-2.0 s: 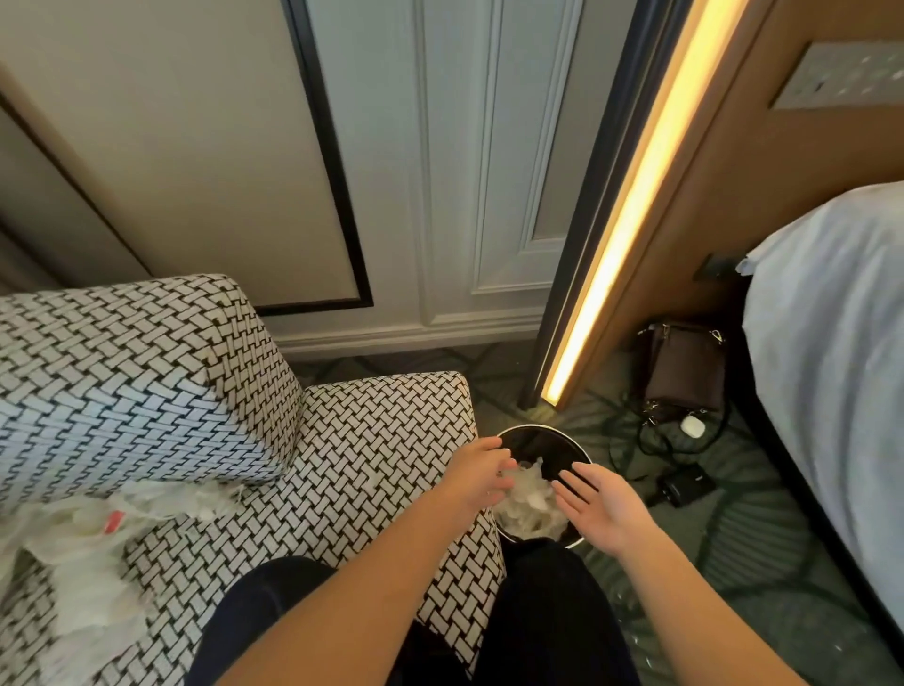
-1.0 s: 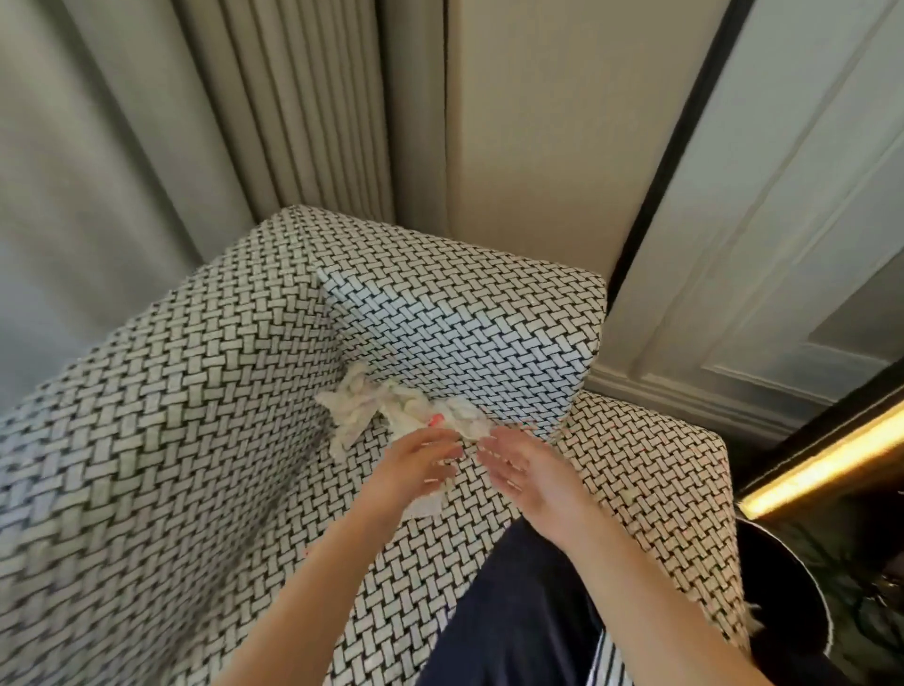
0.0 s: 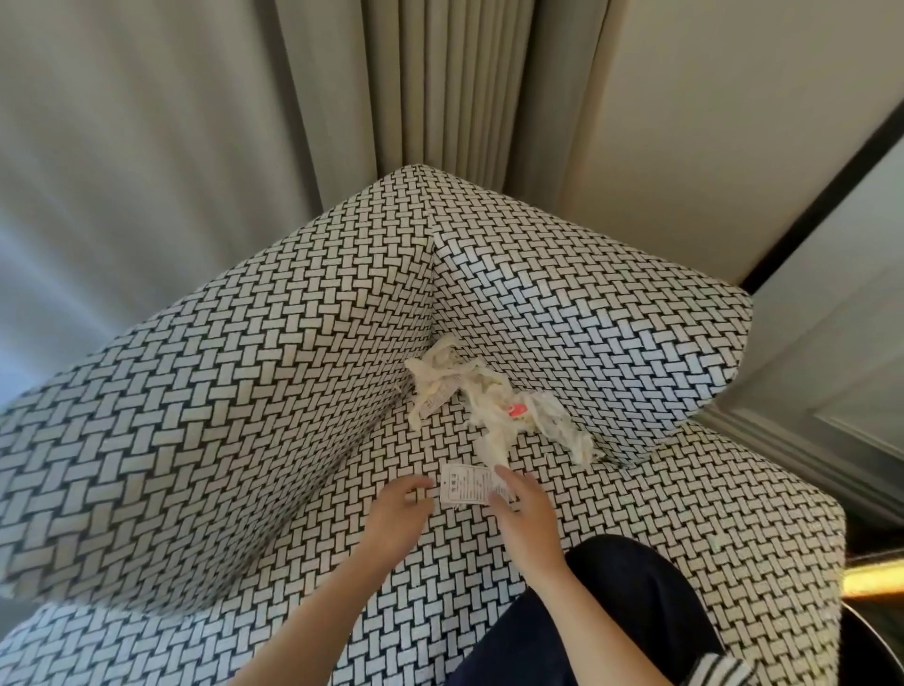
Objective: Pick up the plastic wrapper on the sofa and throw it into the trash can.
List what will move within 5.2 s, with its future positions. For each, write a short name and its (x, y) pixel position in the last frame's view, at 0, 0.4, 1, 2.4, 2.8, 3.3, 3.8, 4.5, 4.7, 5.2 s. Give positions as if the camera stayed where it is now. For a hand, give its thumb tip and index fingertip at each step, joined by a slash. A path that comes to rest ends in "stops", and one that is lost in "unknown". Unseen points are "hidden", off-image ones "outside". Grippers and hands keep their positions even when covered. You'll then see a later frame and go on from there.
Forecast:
white printed paper slip: (465, 484) (484, 487) (494, 490) (839, 570) (896, 647) hidden hidden hidden hidden hidden
small white wrapper scrap: (493, 448) (512, 466) (514, 464) outside outside outside hidden hidden hidden hidden
left hand: (429, 494)/(435, 477) (471, 498)/(471, 458) (452, 492)/(461, 485) (831, 575)/(824, 558) (888, 652)/(881, 643) outside outside (576, 454)/(586, 449) (497, 447)/(508, 443) (440, 476)/(449, 471)
right hand: (490, 489)/(493, 461) (508, 486)/(517, 468) (519, 480)/(521, 466) outside outside outside outside (621, 472)/(607, 460) (543, 469)/(533, 453) (481, 518)/(493, 473)

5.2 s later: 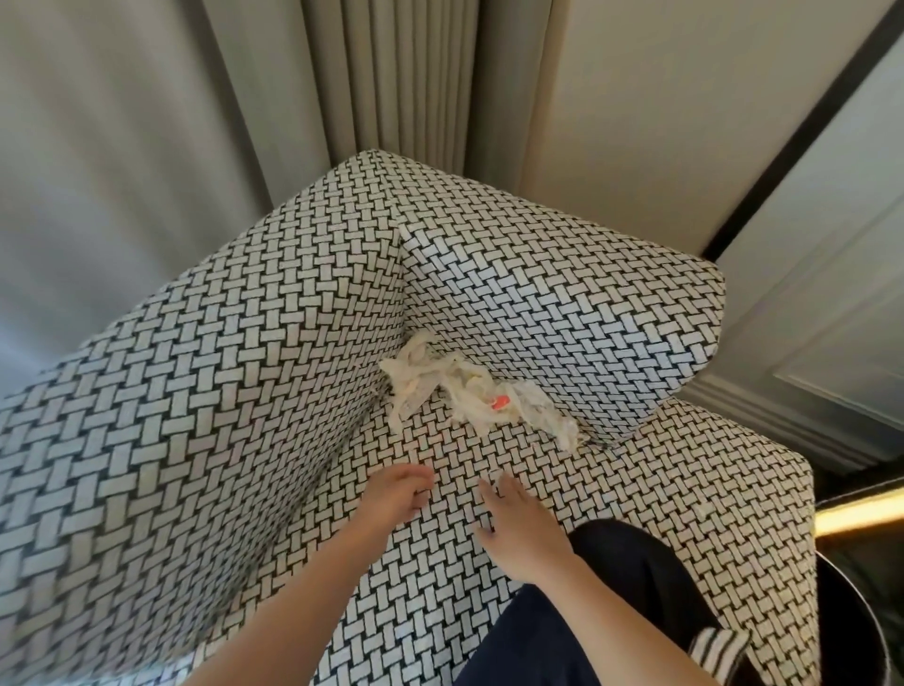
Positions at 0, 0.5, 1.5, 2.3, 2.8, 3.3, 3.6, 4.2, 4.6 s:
bunch of shredded plastic wrappers with red spot: (470, 389) (466, 389) (472, 395) (477, 398) (476, 391) (475, 390) (479, 389) (486, 403) (470, 397)
large white wrapper piece: hidden hidden hidden hidden hidden hidden hidden (551, 421) (508, 431)
left hand: (428, 479)/(437, 473) (412, 421)/(419, 391) (473, 449)/(481, 435) (484, 459)/(497, 443) (513, 440)/(508, 409) (510, 439)/(488, 408) (502, 439)/(483, 409) (480, 447)/(487, 419) (504, 439)/(478, 393)
right hand: (474, 517)/(481, 468) (488, 479)/(489, 460) (577, 423)/(570, 420) (585, 431)/(578, 424) (544, 419)/(541, 410) (533, 415)/(524, 405) (539, 413)/(515, 403) (567, 412)/(562, 404) (512, 421)/(517, 408)

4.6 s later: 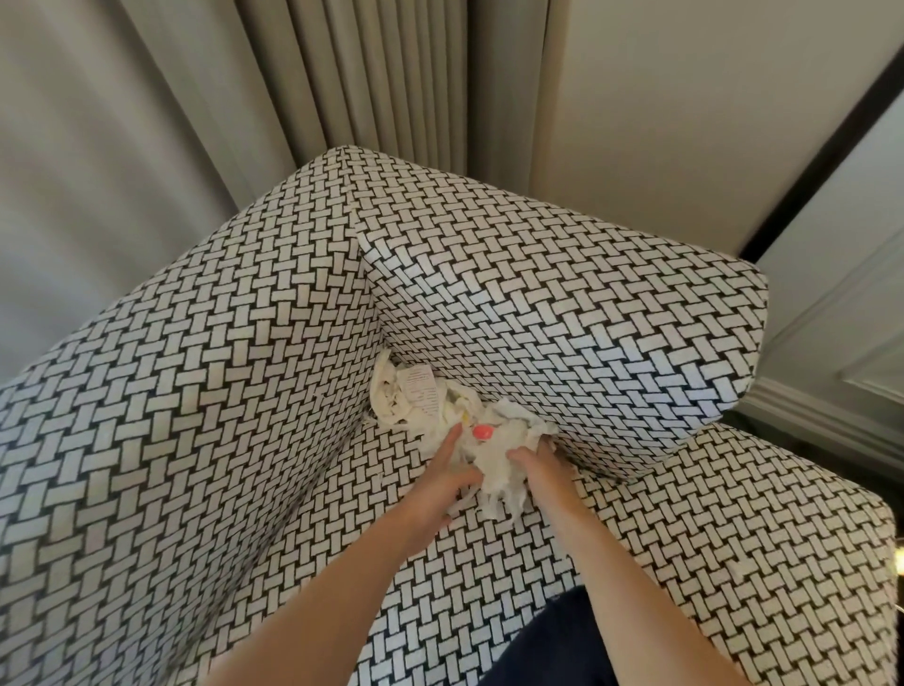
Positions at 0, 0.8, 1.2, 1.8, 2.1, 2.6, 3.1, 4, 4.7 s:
bunch of shredded plastic wrappers with red spot: (455, 424) (443, 439) (459, 461) (458, 458) (459, 459) (449, 447) stops
jagged cream wrapper piece: hidden hidden hidden hidden hidden hidden (515, 551) outside outside
large white wrapper piece: (503, 461) (478, 476) (500, 543) (503, 537) (507, 552) (538, 524) (677, 555) outside outside
left hand: (490, 477)/(466, 419) (473, 476)/(442, 433) (495, 528)/(489, 471) (459, 549)/(470, 509) (471, 578)/(474, 537) (502, 616)/(509, 585) (490, 565)/(504, 552) outside outside
right hand: (505, 452)/(515, 433) (494, 480)/(483, 453) (496, 495)/(515, 491) (531, 503)/(526, 509) (505, 525)/(496, 492) (546, 530)/(543, 468) (681, 583)/(689, 524) outside outside

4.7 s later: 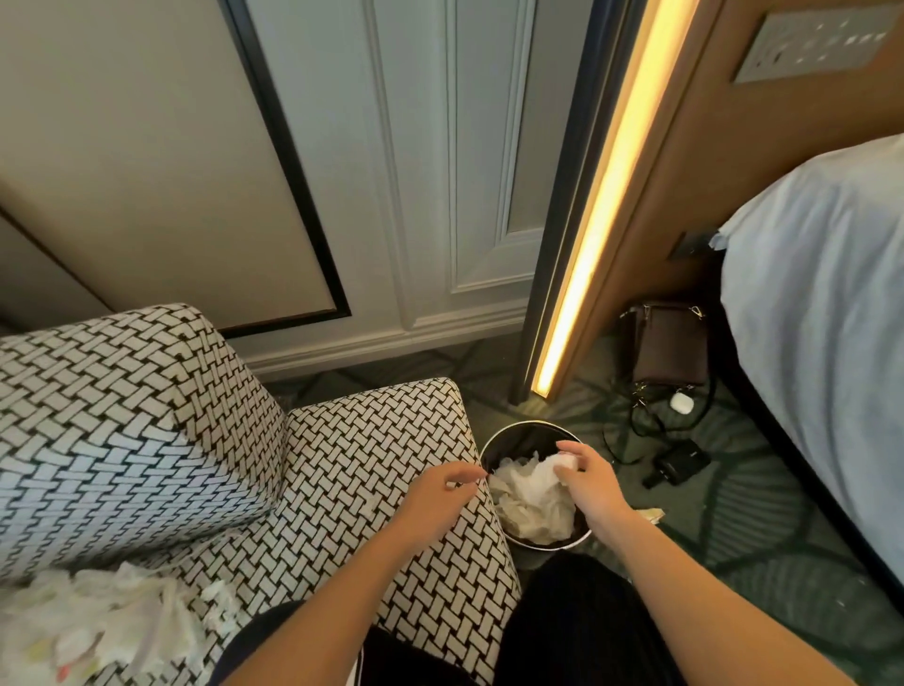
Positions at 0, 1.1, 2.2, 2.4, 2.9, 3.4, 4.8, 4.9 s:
bunch of shredded plastic wrappers with red spot: (92, 624) (92, 624) (92, 624) (88, 615) (67, 618) (54, 627) (85, 631) (70, 636)
small crumpled white wrapper: hidden hidden hidden hidden (88, 640) (66, 643) (131, 615) (121, 627)
left hand: (477, 479)/(491, 465) outside/(52, 680) outside outside outside (51, 661)/(86, 636) outside outside
right hand: (560, 469)/(557, 442) (233, 557)/(221, 546) (173, 631)/(178, 620) (124, 653)/(111, 631) (100, 671)/(99, 660) (68, 673)/(49, 682) (137, 620)/(110, 614) (126, 631)/(93, 628)

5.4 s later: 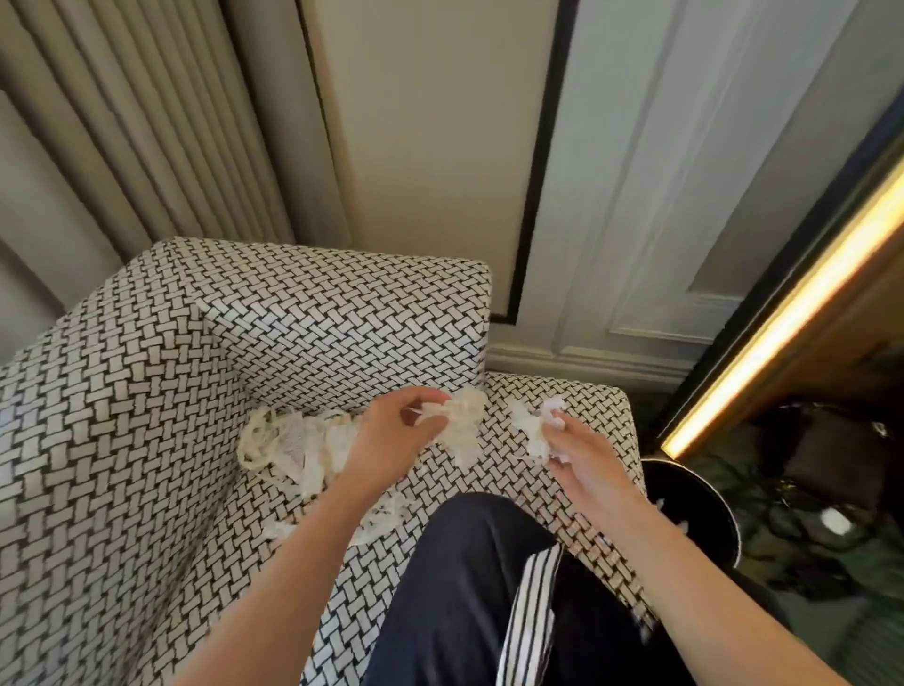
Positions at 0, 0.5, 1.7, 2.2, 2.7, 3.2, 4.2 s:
small crumpled white wrapper: (538, 426) (714, 464) hidden hidden hidden hidden hidden
crumpled cream wrapper piece: (458, 423) (661, 442) hidden hidden hidden hidden hidden
long white wrapper strip: (290, 532) (290, 532) (290, 532) (290, 532) (290, 532) (317, 544) (328, 470)
left hand: (445, 416)/(450, 399) (649, 431)/(669, 421) (672, 449)/(689, 449) (549, 419)/(568, 404) (334, 443)/(352, 432) (307, 510)/(324, 496) (304, 500)/(308, 469)
right hand: (541, 429)/(533, 418) (712, 468)/(702, 460) (722, 463)/(715, 460) (609, 398)/(601, 388) (402, 421)/(396, 412) (355, 547)/(335, 537) (370, 475)/(355, 482)

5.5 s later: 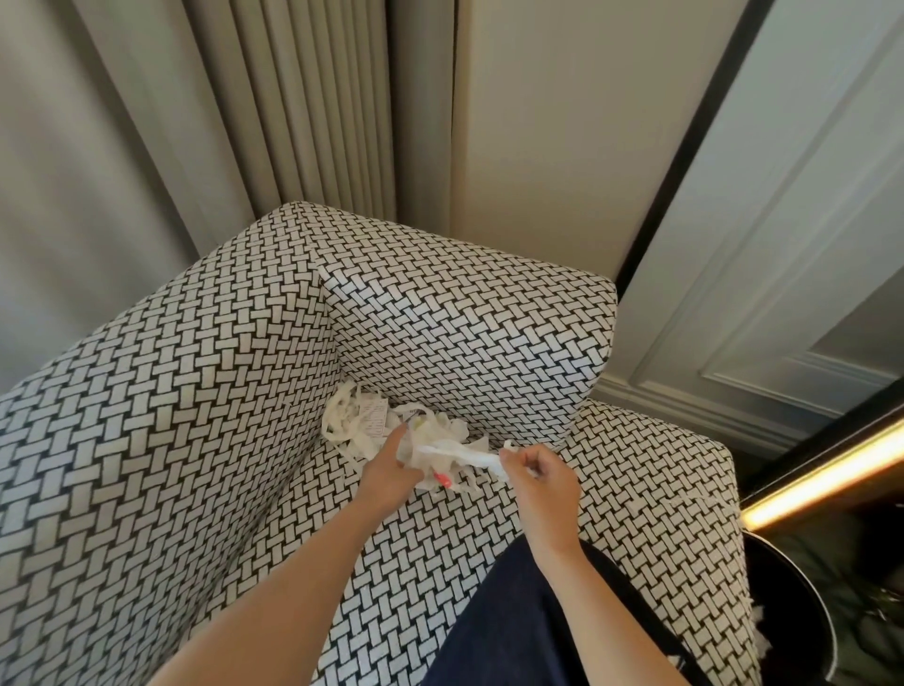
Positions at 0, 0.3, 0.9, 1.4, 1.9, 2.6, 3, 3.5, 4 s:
long white wrapper strip: (469, 454) (470, 454) (581, 436) (855, 526) (885, 611) hidden hidden hidden hidden
curved white wrapper piece: (424, 441) (431, 459) (505, 433) (764, 516) (835, 575) hidden hidden hidden hidden
twisted white wrapper scrap: hidden hidden (548, 450) (513, 431) stops
left hand: (415, 472)/(403, 418) (409, 465)/(409, 446) (496, 436)/(502, 414) (760, 508)/(762, 488) (835, 577)/(859, 568) (794, 513)/(815, 513) (641, 451)/(662, 443) (425, 463)/(440, 456) (408, 455)/(421, 428)
right hand: (502, 452)/(506, 471) (502, 451)/(506, 471) (601, 462)/(594, 462) (865, 556)/(849, 551) (886, 630)/(872, 628) (883, 596)/(856, 569) (696, 478)/(681, 463) (499, 463)/(494, 426) (482, 461)/(483, 437)

